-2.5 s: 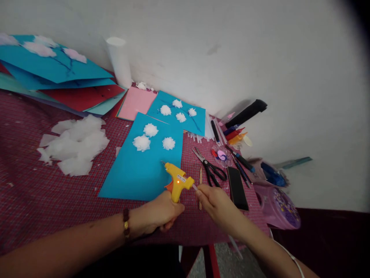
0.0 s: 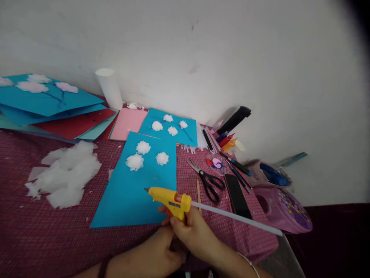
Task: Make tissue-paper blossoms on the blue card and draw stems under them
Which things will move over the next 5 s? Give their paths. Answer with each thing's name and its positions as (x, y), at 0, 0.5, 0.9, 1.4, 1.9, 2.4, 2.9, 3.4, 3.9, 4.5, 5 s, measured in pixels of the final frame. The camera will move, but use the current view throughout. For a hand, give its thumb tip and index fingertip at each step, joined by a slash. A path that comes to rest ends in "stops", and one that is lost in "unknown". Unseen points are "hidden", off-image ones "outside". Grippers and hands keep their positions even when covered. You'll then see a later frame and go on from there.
yellow hot glue gun with glue stick: (172, 202) (181, 191) (178, 184) (175, 182) (175, 181) (177, 180) (177, 182) (166, 169) (176, 193) (172, 215) (167, 207)
left hand: (184, 254)/(194, 242) (171, 265)/(179, 268) outside (163, 271)/(164, 272) (162, 270)/(166, 273) (163, 271)/(164, 272) (165, 267)/(169, 272) (179, 261)/(176, 268) (174, 220)/(183, 204) (171, 234)/(169, 230) (156, 225)/(159, 202)
right hand: (170, 220)/(162, 208) (173, 200)/(173, 197) (171, 190)/(171, 186) (167, 187)/(170, 191) (168, 186)/(174, 192) (170, 185)/(178, 193) (171, 189)/(171, 185) (159, 177)/(167, 184) (171, 202)/(168, 193) (203, 249)/(185, 252) (180, 242)/(170, 249)

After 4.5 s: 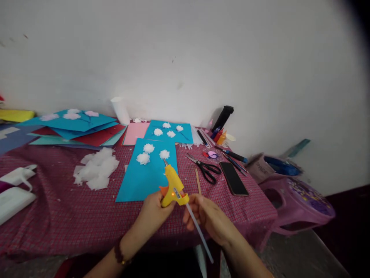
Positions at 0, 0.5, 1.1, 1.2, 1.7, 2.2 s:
left hand: (175, 198)/(174, 199) (164, 197)/(164, 182) (168, 203)/(166, 206) (168, 204)/(166, 207) (166, 200)/(166, 204) (168, 197)/(167, 198)
right hand: (195, 196)/(184, 205) (181, 200)/(175, 209) (184, 201)/(185, 217) (184, 201)/(185, 216) (181, 196)/(180, 207) (182, 194)/(178, 205)

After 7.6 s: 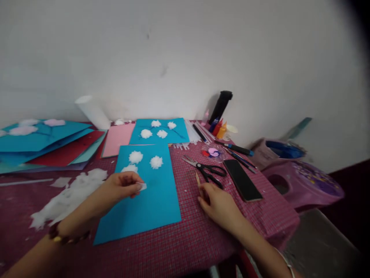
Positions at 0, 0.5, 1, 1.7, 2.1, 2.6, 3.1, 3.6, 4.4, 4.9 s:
pointed wooden stick: (199, 184) (197, 186) (175, 170) (172, 167) (178, 162) (173, 156) (164, 158) (165, 158) (167, 159) (169, 157)
small white tissue square: (142, 186) (134, 197) (141, 193) (141, 181) (137, 178) (153, 175) (154, 176) (152, 176) (154, 176) (151, 178)
left hand: (142, 185)/(140, 187) (134, 195)/(136, 197) (141, 191)/(142, 189) (137, 186)/(139, 187) (134, 179)/(136, 182) (150, 177)/(153, 178) (151, 177)/(153, 179) (150, 176)/(151, 179) (151, 172)/(154, 174) (38, 192)/(43, 185)
right hand: (203, 197)/(199, 192) (204, 194)/(194, 185) (167, 168)/(175, 168) (172, 167)/(174, 168) (176, 163)/(173, 163) (171, 156)/(169, 157) (162, 158)/(159, 161) (162, 158)/(161, 160) (165, 156)/(164, 159) (167, 156)/(166, 158)

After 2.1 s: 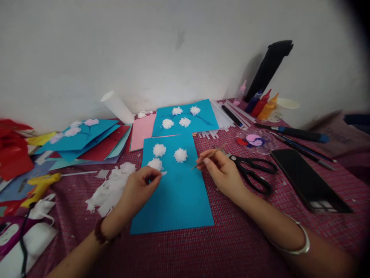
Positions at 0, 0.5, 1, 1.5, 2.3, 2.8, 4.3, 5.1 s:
pointed wooden stick: (208, 158) (200, 151) (190, 153) (191, 153) (193, 153) (195, 151) (184, 162) (179, 168)
small white tissue square: (163, 174) (179, 170) (180, 171) (179, 172) (180, 172) (177, 173) (177, 173) hidden
left hand: (160, 176)/(162, 179) (177, 173)/(179, 174) (178, 173)/(180, 174) (176, 171)/(178, 174) (177, 167)/(180, 170) (86, 187)/(89, 181) (162, 175)/(162, 181) (163, 178)/(165, 182)
right hand: (205, 159)/(202, 159) (198, 151)/(195, 152) (187, 153)/(185, 156) (187, 152)/(187, 155) (190, 150)/(189, 153) (193, 150)/(192, 151) (182, 165)/(177, 166) (178, 171)/(175, 175)

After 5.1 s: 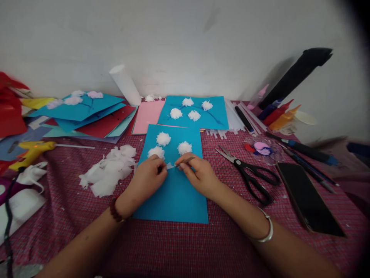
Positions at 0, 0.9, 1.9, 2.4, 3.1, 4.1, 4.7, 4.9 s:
pointed wooden stick: (184, 161) (191, 154) (184, 155) (200, 145) (191, 157) (200, 154) stops
small white tissue square: (169, 166) (178, 163) (177, 166) (180, 165) stops
small white tissue square: hidden hidden hidden hidden hidden hidden (146, 159) (154, 164)
left hand: (163, 168)/(165, 173) (174, 166)/(176, 171) (173, 167)/(176, 171) (174, 164)/(179, 166) (168, 164)/(177, 156) (88, 168)/(95, 165) (145, 160)/(146, 161) (152, 163)/(154, 163)
right hand: (183, 164)/(178, 168) (188, 157)/(184, 158) (183, 158)/(178, 160) (196, 144)/(194, 146) (189, 155)/(185, 156) (200, 153)/(200, 152) (197, 151)/(196, 153) (196, 151)/(195, 152)

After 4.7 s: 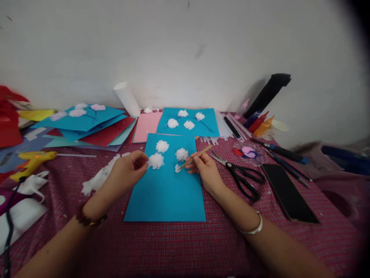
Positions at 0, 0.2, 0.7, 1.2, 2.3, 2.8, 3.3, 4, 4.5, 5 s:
pointed wooden stick: (195, 158) (194, 157) (197, 156) (204, 159) (215, 166) (221, 166) (212, 168) (205, 164) (203, 164) (207, 167)
small white tissue square: (149, 163) (155, 167) (169, 168) (186, 184) (187, 174) (185, 173) (184, 172) (183, 171) stops
left hand: (148, 164)/(148, 165) (154, 166)/(155, 167) (168, 170)/(168, 161) (172, 174)/(170, 176) (182, 170)/(178, 174) (184, 170)/(179, 173) (181, 170)/(177, 173) (179, 170)/(177, 173) (167, 167)/(172, 163) (150, 159)/(149, 163)
right hand: (194, 155)/(192, 157) (193, 155)/(191, 156) (195, 154)/(193, 155) (203, 156)/(200, 158) (209, 162)/(208, 167) (215, 162)/(211, 165) (205, 165)/(202, 169) (197, 161)/(196, 166) (201, 158)/(200, 163) (198, 165)/(196, 170)

